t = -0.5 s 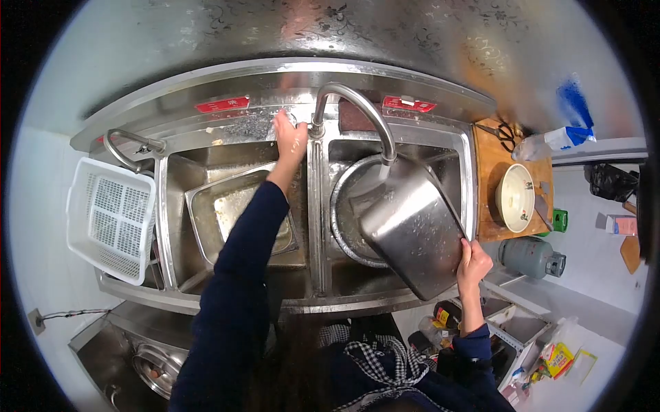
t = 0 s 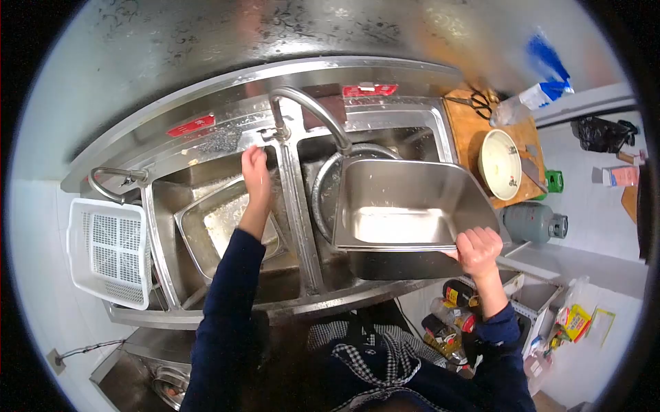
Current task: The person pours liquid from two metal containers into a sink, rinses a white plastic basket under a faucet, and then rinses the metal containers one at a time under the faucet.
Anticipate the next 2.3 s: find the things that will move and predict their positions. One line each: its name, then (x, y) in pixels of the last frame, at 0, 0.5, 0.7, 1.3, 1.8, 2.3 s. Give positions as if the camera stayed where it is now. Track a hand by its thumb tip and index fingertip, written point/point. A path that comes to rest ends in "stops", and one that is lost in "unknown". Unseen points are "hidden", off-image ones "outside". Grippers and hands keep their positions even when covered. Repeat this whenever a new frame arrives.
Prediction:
deep rectangular steel container: (410, 216) (432, 232) (420, 226) (460, 277) (474, 327) (444, 380)
left hand: (265, 154)/(266, 148) (378, 263)/(382, 274) (400, 271)/(415, 281) (469, 292)/(464, 302) (410, 311)/(421, 319) (386, 404)/(391, 409)
right hand: (444, 244)/(468, 248) (415, 241)/(428, 210) (385, 264)/(377, 232) (381, 291)/(384, 285) (449, 391)/(437, 411) (497, 303)/(522, 279)

